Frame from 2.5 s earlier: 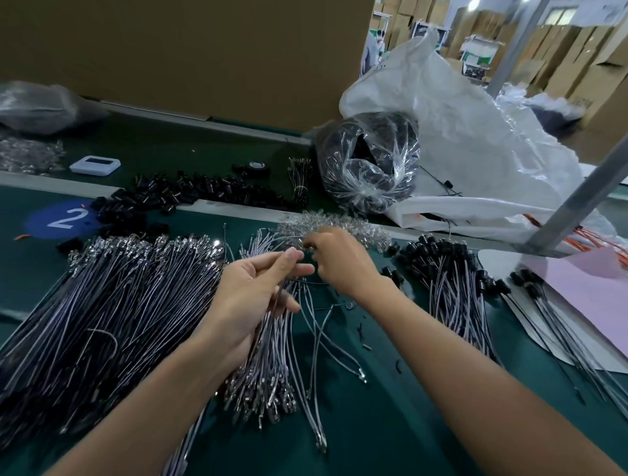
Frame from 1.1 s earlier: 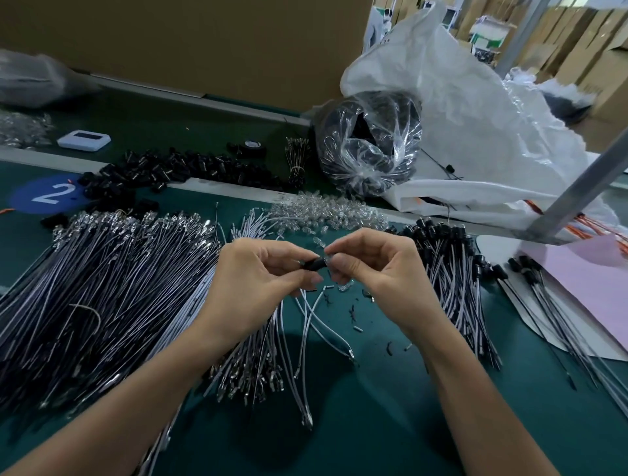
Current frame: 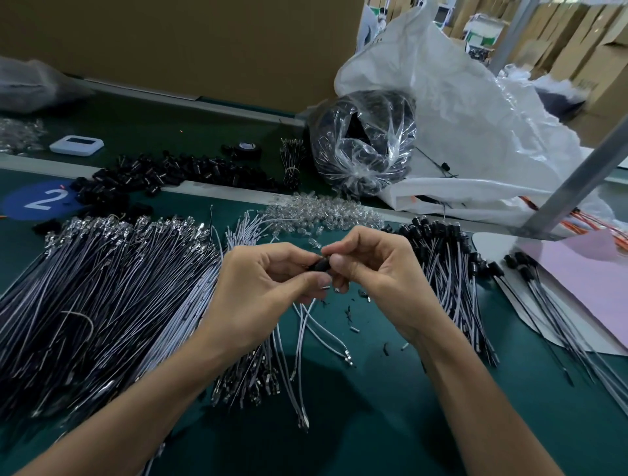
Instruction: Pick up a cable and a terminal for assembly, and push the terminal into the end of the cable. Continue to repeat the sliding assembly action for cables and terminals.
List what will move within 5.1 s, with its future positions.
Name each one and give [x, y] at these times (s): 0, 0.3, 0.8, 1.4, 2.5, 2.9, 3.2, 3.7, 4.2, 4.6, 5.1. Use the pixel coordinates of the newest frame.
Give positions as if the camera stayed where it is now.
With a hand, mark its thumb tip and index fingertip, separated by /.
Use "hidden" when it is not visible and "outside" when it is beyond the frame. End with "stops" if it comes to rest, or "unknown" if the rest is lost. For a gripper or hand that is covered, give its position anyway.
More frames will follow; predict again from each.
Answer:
black socket with two wire leads: [319, 266] [428, 220] [461, 242] [488, 261] stops
black wire with metal terminal: hidden [327, 267] [327, 267] hidden [361, 268] [389, 267] [349, 269] [364, 278] [353, 265] [386, 259] [345, 284]
gray wire with metal terminal: [298, 348] [298, 348] [298, 348] [298, 348] [297, 339] [323, 288] [334, 274] stops
left hand: [334, 282]/[334, 262] [318, 249]/[316, 224] [214, 192]/[236, 195] [273, 221]/[273, 208] [315, 309]/[321, 294] [318, 284]/[325, 281] [341, 296]/[343, 294] stops
right hand: [325, 260]/[326, 258] [442, 205]/[424, 203] [438, 213]/[429, 201] [348, 239]/[345, 241] [374, 237]/[355, 222] [378, 227]/[367, 236] [349, 238]/[340, 244] [355, 231]/[346, 239] [329, 250]/[328, 246] [370, 229]/[368, 228] [335, 240]/[331, 246]

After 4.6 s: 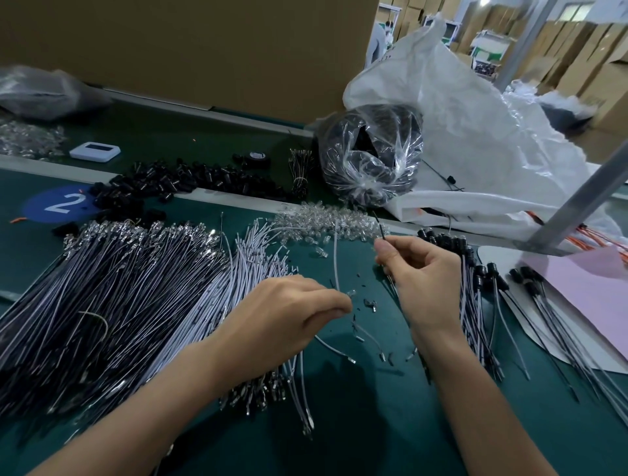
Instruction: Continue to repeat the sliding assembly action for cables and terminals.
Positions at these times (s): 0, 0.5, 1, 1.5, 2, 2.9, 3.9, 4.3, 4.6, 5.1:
black wire with metal terminal: [392, 270] [352, 293] [370, 239] [345, 251] [346, 259] [351, 255] [337, 258] [347, 261] [342, 259] [338, 259]
gray wire with metal terminal: [338, 285] [340, 281] [371, 239] [342, 248] [342, 258] [345, 253] [337, 260] [341, 259] [337, 261] [335, 261]
black plastic socket: hidden hidden hidden hidden hidden [305, 241] [322, 258] [309, 240] [308, 238] [317, 249]
left hand: [349, 308]/[349, 307] [349, 307]/[349, 307] [310, 270]/[320, 251] [152, 217]/[156, 211] [165, 203]/[155, 200] [304, 251]/[310, 235] [319, 252]/[324, 245] [304, 252]/[302, 235] [298, 250]/[297, 233] [308, 256]/[307, 238]
right hand: [377, 240]/[375, 239] [343, 250]/[339, 255] [369, 242]/[366, 234] [350, 259]/[341, 244] [348, 261]/[339, 254] [349, 256]/[347, 252] [335, 263]/[331, 258] [346, 252]/[347, 253] [344, 260]/[343, 260] [338, 260]/[337, 260]

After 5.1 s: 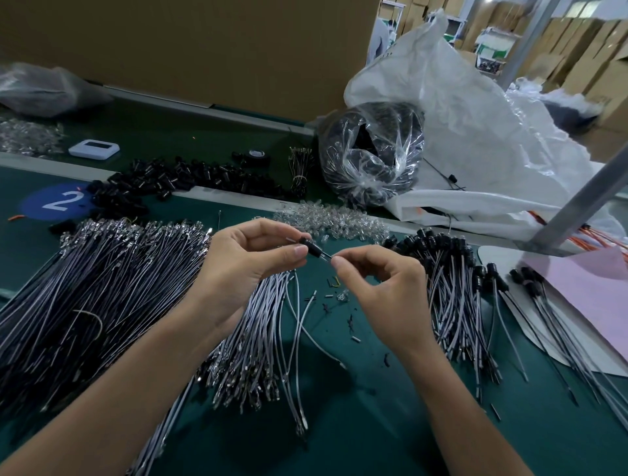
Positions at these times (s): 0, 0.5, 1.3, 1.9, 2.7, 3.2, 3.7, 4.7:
black wire with metal terminal: [333, 259] [330, 263] [315, 250] [324, 226] [327, 291] [330, 297] [324, 306] [313, 307]
gray wire with metal terminal: [330, 261] [330, 265] [312, 252] [324, 232] [324, 272] [327, 280] [322, 286] [317, 283]
black plastic socket: [312, 248] [319, 257] [327, 261] [382, 226] [305, 231] [317, 249] [310, 255] [309, 253]
left hand: [303, 256]/[302, 238] [314, 263]/[309, 232] [301, 237]/[309, 232] [265, 231]/[270, 221] [311, 242]/[318, 217] [311, 237]/[318, 223] [301, 238]/[314, 223] [297, 232]/[304, 224]
right hand: [334, 260]/[333, 259] [331, 261]/[329, 263] [320, 267]/[327, 257] [379, 234]/[376, 222] [316, 274]/[305, 279] [316, 268]/[307, 279] [312, 276]/[300, 284] [314, 271]/[303, 259]

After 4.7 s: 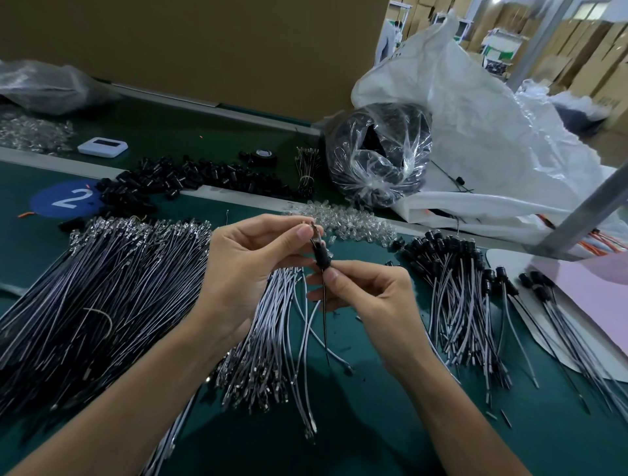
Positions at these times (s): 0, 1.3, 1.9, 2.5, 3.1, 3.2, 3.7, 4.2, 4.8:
black wire with metal terminal: [325, 309] [325, 309] [338, 313] [338, 311] [335, 313] [337, 313] [345, 315] [347, 302] [335, 290]
gray wire with metal terminal: [329, 285] [329, 286] [337, 290] [341, 294] [347, 319] [352, 320] [343, 296] [347, 297] [335, 290]
black plastic socket: [321, 254] [320, 261] [325, 261] [328, 257] [326, 259] [327, 260] [323, 262] [333, 265] [335, 246]
left hand: [311, 234]/[317, 225] [316, 238]/[323, 232] [320, 246]/[324, 239] [326, 244]/[329, 237] [324, 249]/[333, 238] [324, 249]/[332, 238] [319, 245]/[322, 242] [334, 252]/[334, 228] [339, 260]/[350, 238]
right hand: [324, 273]/[314, 261] [323, 276]/[312, 271] [326, 273]/[318, 260] [326, 270]/[313, 276] [323, 275]/[311, 280] [325, 276]/[312, 281] [325, 272]/[309, 270] [328, 268]/[315, 269] [329, 264]/[319, 285]

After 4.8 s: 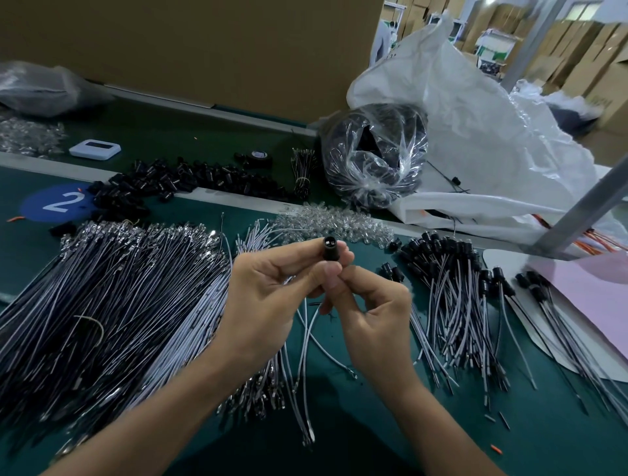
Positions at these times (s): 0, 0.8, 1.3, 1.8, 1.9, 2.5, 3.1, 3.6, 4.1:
black wire with metal terminal: [332, 294] [276, 283] [276, 292] hidden hidden hidden hidden hidden [509, 284]
gray wire with metal terminal: [332, 294] [276, 293] [280, 295] hidden hidden hidden hidden hidden [514, 291]
black plastic socket: [331, 249] [277, 208] [301, 252] [323, 256] [322, 258] [327, 265] [328, 273] [329, 265] [507, 234]
small clear plastic insert: hidden [322, 254] [321, 253] [332, 245] [331, 246] [336, 262] [339, 270] [338, 260] hidden
left hand: [335, 264]/[346, 241] [278, 224]/[294, 216] [300, 249]/[305, 246] [319, 269]/[327, 253] [319, 270]/[328, 254] [320, 272]/[332, 261] [319, 280]/[333, 258] [324, 271]/[337, 259] [254, 202]/[286, 218]
right hand: [325, 268]/[316, 289] [317, 262]/[296, 278] [328, 253]/[318, 246] [336, 246]/[333, 241] [334, 247]/[332, 244] [340, 263]/[333, 253] [343, 270]/[337, 265] [337, 261]/[332, 256] [520, 218]/[488, 224]

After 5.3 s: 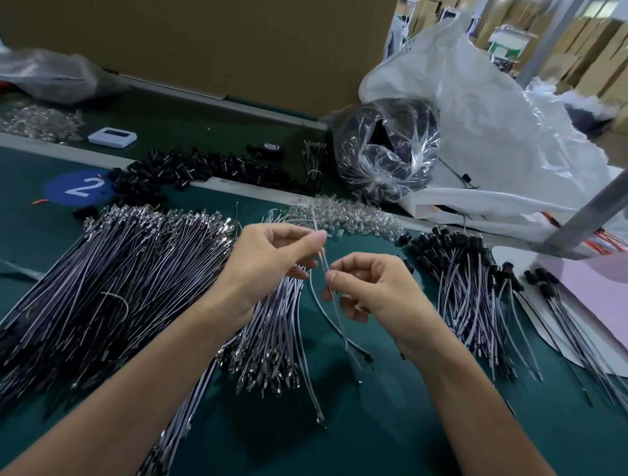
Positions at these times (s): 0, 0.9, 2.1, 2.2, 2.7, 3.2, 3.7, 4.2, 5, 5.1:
gray wire with metal terminal: [333, 292] [386, 243] [359, 240] [360, 239] [362, 237] [352, 245] [349, 244] [343, 247] [368, 239] [368, 237]
black wire with metal terminal: hidden hidden hidden [205, 212] [210, 215] [346, 279] [326, 258] [327, 258] [363, 247] [363, 246]
left hand: [326, 240]/[324, 239] [212, 283]/[193, 264] [204, 222]/[209, 223] [187, 209]/[196, 208] [212, 214]/[220, 214] [326, 281]/[358, 268] [349, 247]/[325, 256] [331, 229]/[337, 223] [187, 184]/[175, 180] [181, 182]/[172, 177]
right hand: [324, 276]/[326, 280] [385, 236]/[384, 230] [358, 251]/[356, 253] [359, 250]/[357, 252] [361, 249]/[359, 250] [350, 252]/[343, 256] [344, 253]/[340, 252] [343, 256]/[340, 257] [367, 246]/[364, 251] [368, 247]/[365, 251]

